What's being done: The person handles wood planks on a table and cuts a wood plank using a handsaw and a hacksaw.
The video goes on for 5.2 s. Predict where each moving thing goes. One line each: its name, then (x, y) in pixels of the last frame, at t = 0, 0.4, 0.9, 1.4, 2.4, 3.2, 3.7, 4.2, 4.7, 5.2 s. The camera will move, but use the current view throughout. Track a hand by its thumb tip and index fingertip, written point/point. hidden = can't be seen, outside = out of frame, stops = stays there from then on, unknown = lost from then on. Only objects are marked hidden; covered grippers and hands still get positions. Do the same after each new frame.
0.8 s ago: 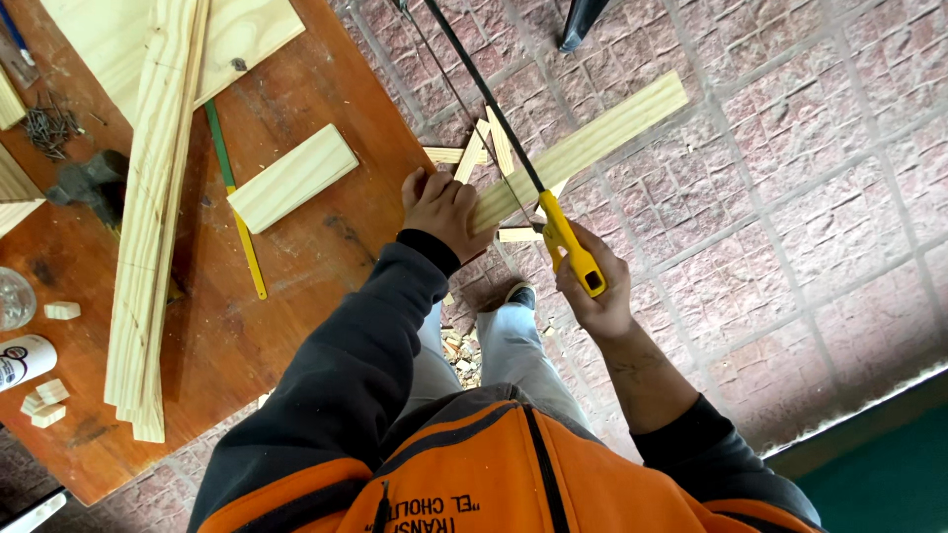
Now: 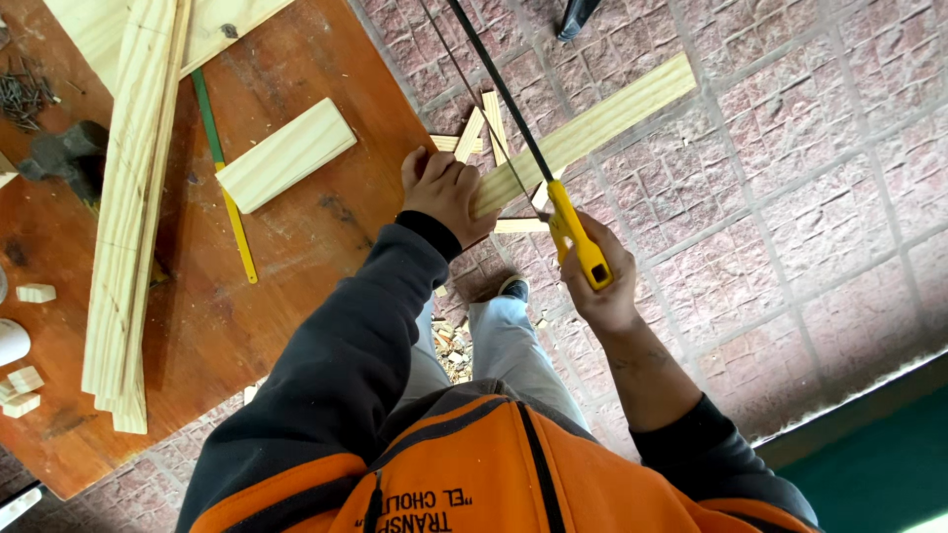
hacksaw with yellow handle: (526, 133) (523, 123) (525, 121) (524, 123) (503, 110) (516, 128) (546, 188) (548, 175) (535, 141) (513, 120)
right hand: (567, 255)/(571, 213) (561, 253)/(562, 213) (569, 247)/(572, 212) (572, 258)/(577, 223) (558, 246)/(557, 206) (568, 264)/(572, 232) (594, 313)/(597, 282) (593, 306)/(600, 275) (580, 289)/(590, 251) (569, 262)/(573, 223)

